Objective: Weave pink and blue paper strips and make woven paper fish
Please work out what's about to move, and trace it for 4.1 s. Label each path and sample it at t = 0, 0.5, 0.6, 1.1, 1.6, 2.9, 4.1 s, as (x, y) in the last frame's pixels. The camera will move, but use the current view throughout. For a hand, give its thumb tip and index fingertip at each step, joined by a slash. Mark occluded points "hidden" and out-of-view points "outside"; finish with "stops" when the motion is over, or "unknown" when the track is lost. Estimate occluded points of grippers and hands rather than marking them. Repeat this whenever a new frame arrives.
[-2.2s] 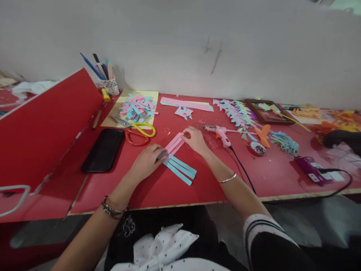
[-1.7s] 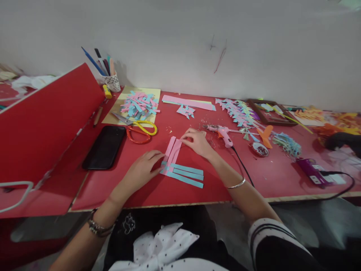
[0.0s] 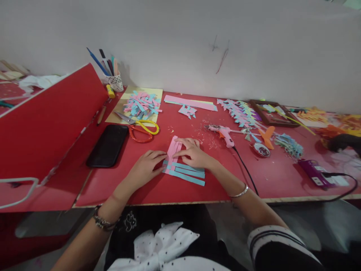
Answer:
left hand: (164, 166)/(168, 158) (164, 165)/(167, 158) (164, 165)/(167, 158) (124, 142)/(112, 130) (132, 140)/(124, 127) (168, 183)/(170, 168) (151, 174)/(154, 168)
right hand: (183, 157)/(171, 159) (186, 148)/(174, 148) (187, 146)/(175, 146) (185, 149)/(175, 147) (186, 148)/(179, 147) (181, 160)/(172, 159) (185, 152)/(179, 149)

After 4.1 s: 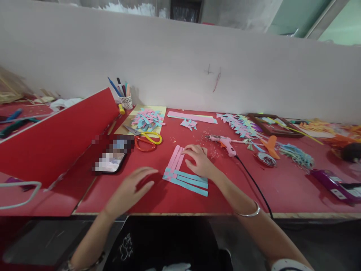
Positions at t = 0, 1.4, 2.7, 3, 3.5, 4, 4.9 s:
pink and blue woven paper strips: (180, 173) (182, 171) (171, 167) (171, 166) (170, 169) (171, 168) (174, 167)
left hand: (152, 180)/(156, 175) (171, 176)/(172, 175) (160, 166)/(156, 155) (157, 176)/(159, 170) (160, 181)/(165, 177) (162, 181)/(169, 177) (167, 183)/(167, 167)
right hand: (187, 160)/(180, 157) (190, 156)/(182, 160) (221, 138)/(215, 142) (189, 176)/(184, 162) (184, 177)/(181, 171) (186, 168)/(185, 170) (188, 173)/(186, 173)

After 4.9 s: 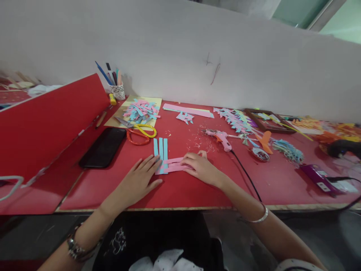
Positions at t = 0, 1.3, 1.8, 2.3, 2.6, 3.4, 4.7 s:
left hand: (160, 178)/(161, 162) (123, 149)/(121, 150) unknown
right hand: (183, 168)/(180, 168) (221, 146)/(227, 142) (220, 146)/(225, 144) (223, 144)/(222, 141) (226, 142)/(226, 138) (225, 140)/(225, 135) (215, 141)/(222, 135)

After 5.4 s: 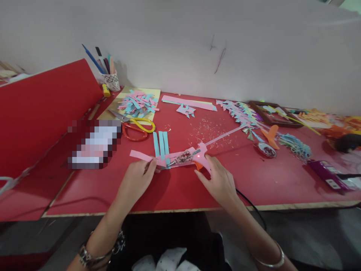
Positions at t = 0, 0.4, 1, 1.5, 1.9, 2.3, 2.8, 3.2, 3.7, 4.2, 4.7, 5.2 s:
pink hot glue gun: (199, 156) (197, 156) (201, 157) (210, 157) (219, 157) (228, 158) (237, 157) (227, 133) (218, 135) stops
left hand: (156, 160)/(159, 170) (156, 160)/(160, 169) (155, 160)/(159, 170) (155, 159)/(160, 168) (155, 159)/(159, 169) (155, 159)/(160, 167) (155, 159)/(159, 169) (157, 159)/(160, 170) (162, 162)/(161, 169) (160, 167)/(162, 167) (160, 167)/(162, 167) (159, 173)/(164, 170)
right hand: (198, 168)/(202, 156) (199, 169)/(201, 157) (205, 168)/(205, 158) (215, 169)/(213, 160) (222, 169)/(220, 160) (231, 170)/(229, 161) (239, 170)/(238, 161) (223, 144)/(225, 139) (168, 161)/(166, 141) (190, 151)/(184, 150) (193, 157)/(187, 158) (183, 174)/(181, 163)

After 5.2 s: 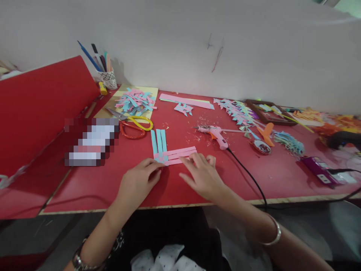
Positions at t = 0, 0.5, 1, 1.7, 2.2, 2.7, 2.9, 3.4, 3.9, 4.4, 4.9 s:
pink and blue woven paper strips: (167, 154) (167, 154) (168, 153) (170, 151) (173, 151) (173, 151) (174, 151) (173, 153) stops
pink hot glue gun: (215, 133) (215, 133) (215, 133) (215, 133) (215, 133) (215, 133) (215, 133) (216, 133) (219, 128) (200, 146) (197, 146)
left hand: (157, 170)/(162, 167) (157, 173)/(162, 167) (158, 173)/(162, 168) (159, 161)/(160, 159) (170, 149)/(166, 149) (173, 154)/(171, 153) (173, 155)/(171, 153) (165, 148)/(160, 157) (160, 147)/(163, 156) (159, 147)/(160, 156) (158, 145)/(160, 157)
right hand: (181, 171)/(179, 160) (181, 178)/(183, 162) (205, 161)/(201, 155) (191, 147)/(189, 151) (190, 136)/(188, 141) (189, 150)/(184, 147) (189, 148)/(187, 150) (214, 136)/(222, 133) (221, 141)/(220, 134) (198, 159)/(203, 149) (200, 158)/(200, 148)

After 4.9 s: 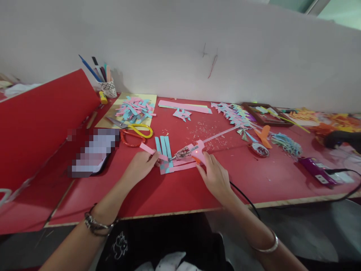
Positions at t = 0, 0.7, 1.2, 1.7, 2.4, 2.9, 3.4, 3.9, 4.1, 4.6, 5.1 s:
pink hot glue gun: (196, 151) (206, 151) (220, 151) (227, 152) (222, 139) (224, 142) stops
left hand: (159, 152)/(161, 164) (158, 153)/(160, 162) (160, 153)/(159, 162) (158, 154)/(160, 162) (160, 152)/(161, 164) (159, 161)/(163, 165) stops
right hand: (199, 164)/(199, 154) (209, 163)/(209, 155) (223, 163)/(223, 156) (230, 163)/(229, 156) (218, 145)/(219, 141) (178, 147)/(176, 136) (193, 152)/(188, 149) (201, 147)/(196, 146) (185, 163)/(180, 156) (180, 172)/(179, 161) (194, 165)/(191, 158)

